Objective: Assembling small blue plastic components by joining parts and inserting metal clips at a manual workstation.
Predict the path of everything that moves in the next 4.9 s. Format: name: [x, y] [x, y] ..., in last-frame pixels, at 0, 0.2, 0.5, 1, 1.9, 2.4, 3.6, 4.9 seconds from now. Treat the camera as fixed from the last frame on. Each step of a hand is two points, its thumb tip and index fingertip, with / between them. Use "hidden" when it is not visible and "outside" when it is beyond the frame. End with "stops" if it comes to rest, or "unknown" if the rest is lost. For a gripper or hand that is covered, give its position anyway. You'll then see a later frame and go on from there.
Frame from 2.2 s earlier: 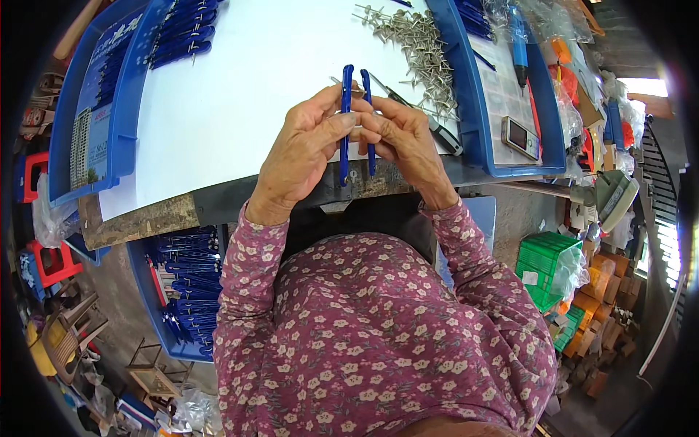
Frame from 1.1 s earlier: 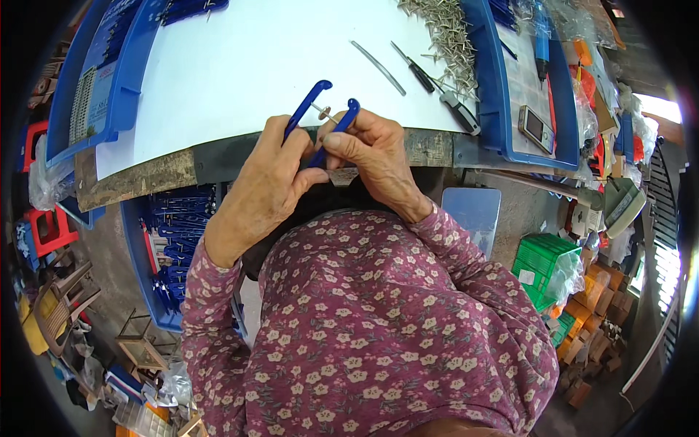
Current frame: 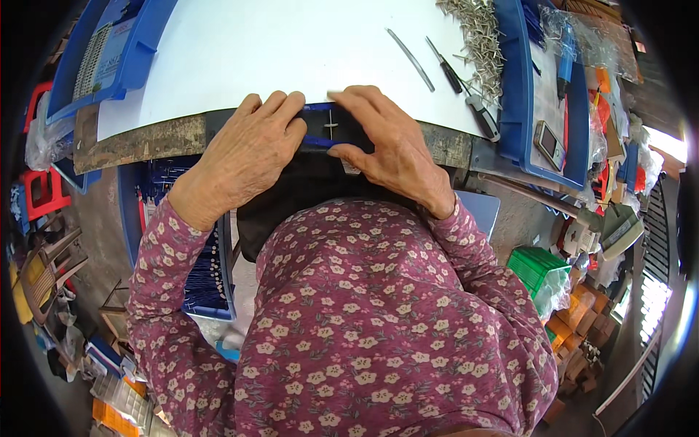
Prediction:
blue plastic assembly with metal pin: [315, 123] [306, 126] [312, 128] [318, 127] [234, 132] [312, 128] [311, 129] [255, 139]
left hand: [282, 139]/[283, 134] [276, 140]/[277, 130] [271, 140]/[275, 124] [277, 138]/[280, 133] [196, 150]/[200, 139] [269, 136]/[267, 136] [267, 139]/[271, 129] [211, 153]/[216, 143]
right hand: [338, 150]/[338, 92] [332, 154]/[329, 97] [348, 156]/[342, 103] [355, 159]/[354, 104] [276, 160]/[265, 115] [347, 155]/[343, 109] [346, 152]/[339, 115] [298, 149]/[294, 130]

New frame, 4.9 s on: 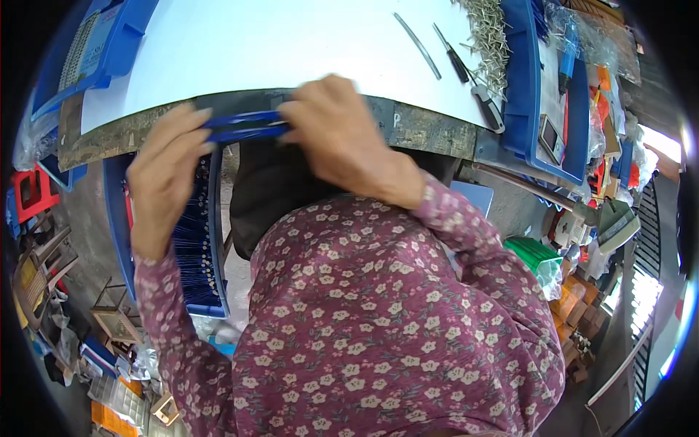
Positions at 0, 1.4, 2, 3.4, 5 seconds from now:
blue plastic assembly with metal pin: [247, 126] [271, 117] [256, 122] [307, 55] [338, 65]
left hand: [199, 143]/[204, 131] [221, 137]/[224, 124] [212, 140]/[220, 115] [318, 83]/[314, 72] [348, 80]/[342, 76]
right hand: [294, 137]/[290, 116] [312, 123]/[310, 102] [297, 125]/[298, 107] [326, 38]/[310, 24] [337, 30]/[337, 51]

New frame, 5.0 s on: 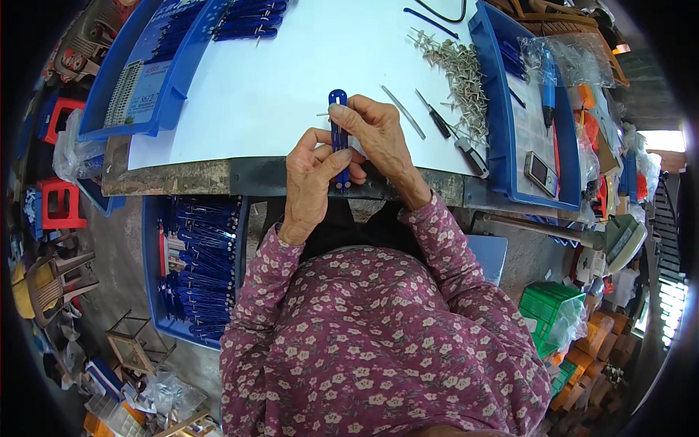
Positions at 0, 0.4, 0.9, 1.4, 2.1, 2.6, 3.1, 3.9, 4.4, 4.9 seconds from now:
blue plastic assembly with metal pin: [340, 137] [338, 140] [337, 141] [339, 142] [295, 161] [157, 265] [153, 232] [253, 81] [254, 55] [244, 51]
right hand: [336, 109]/[340, 125] [330, 118]/[330, 120] [330, 120]/[333, 125] [332, 117]/[336, 125] [357, 121]/[348, 121] [353, 147]/[349, 139] [356, 158]/[350, 150] [286, 85]/[278, 66] [275, 63]/[278, 55] [268, 56]/[274, 47]

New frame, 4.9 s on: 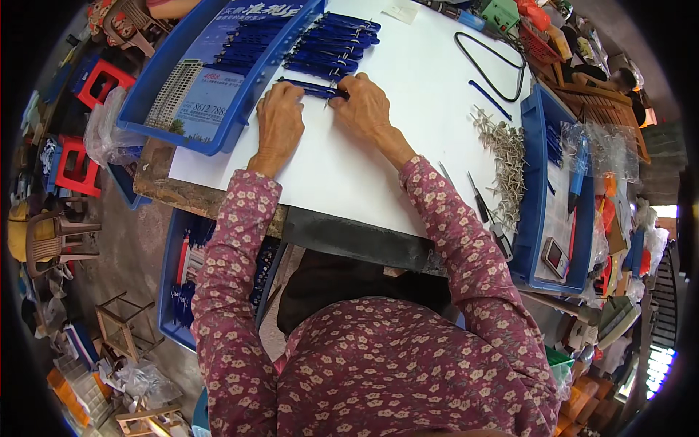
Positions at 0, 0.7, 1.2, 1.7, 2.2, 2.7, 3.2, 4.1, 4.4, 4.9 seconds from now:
flat metal tool: [446, 173] [446, 173] [446, 173] [446, 173] [446, 173] [446, 173] [446, 173] [461, 228] [476, 233] [468, 227]
small black screwdriver: [478, 200] [478, 200] [478, 200] [478, 200] [478, 200] [478, 200] [472, 197] [472, 231] [485, 231] [485, 231]
left hand: [298, 105]/[300, 93] [339, 158]/[346, 138] [370, 299]/[346, 269] outside outside/[584, 429] [547, 416]/[543, 410] [559, 419]/[575, 393] [453, 224]/[471, 220] [458, 227]/[475, 220] [459, 216]/[472, 209]
right hand: [334, 100]/[341, 92] [337, 102]/[344, 87] [360, 141]/[363, 125] [433, 252]/[438, 238] [429, 265]/[436, 254] [458, 244]/[464, 232] [474, 215]/[481, 204] [475, 247]/[480, 237] [480, 264]/[488, 252] [540, 205]/[541, 196]

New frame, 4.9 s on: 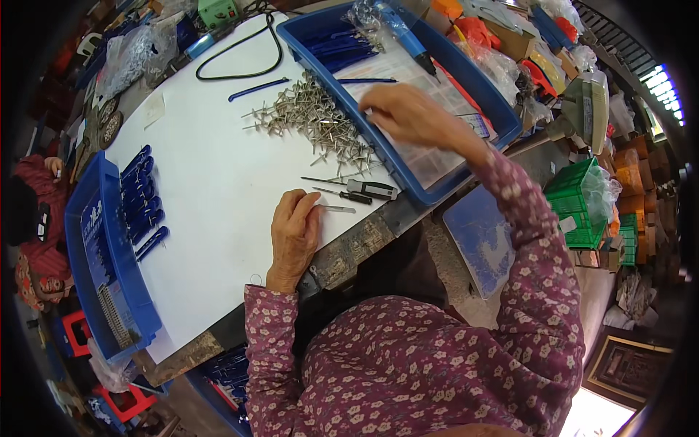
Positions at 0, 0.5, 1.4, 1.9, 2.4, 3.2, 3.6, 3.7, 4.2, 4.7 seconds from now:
thin blue plastic strip: [366, 81] [335, 79] hidden hidden hidden hidden hidden hidden hidden hidden
small bunch of blue plastic arms: hidden [328, 67] [334, 73] [340, 76] [353, 84] [353, 87] [356, 89] [355, 88] [362, 80] [347, 84]
right hand: [372, 117]/[366, 108] [351, 82]/[350, 77] [355, 76]/[340, 63] [359, 76]/[344, 66] [378, 83]/[359, 75] [376, 86]/[366, 80] [382, 91]/[372, 85] [384, 92]/[374, 86] [408, 111]/[400, 109] [357, 88]/[350, 74]

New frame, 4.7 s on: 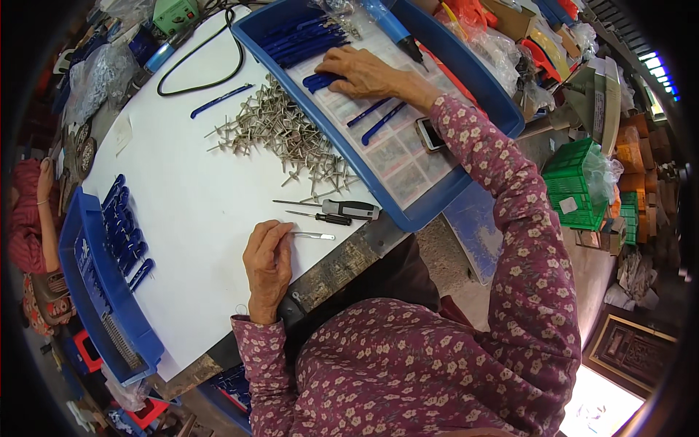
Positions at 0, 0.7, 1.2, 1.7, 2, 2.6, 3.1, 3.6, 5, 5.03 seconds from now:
small bunch of blue plastic arms: [321, 81] [379, 119] stops
bunch of blue plastic arms: [306, 50] [306, 50] [294, 51] [292, 55] [293, 58] [315, 73] [327, 77] stops
right hand: [334, 83]/[325, 67] [368, 98]/[358, 92] [315, 54]/[296, 33] [317, 56]/[300, 38] [319, 59]/[304, 43] [342, 68]/[326, 58] [357, 77]/[339, 69] [369, 83]/[352, 68] [351, 85]/[343, 73] [349, 83]/[342, 71]

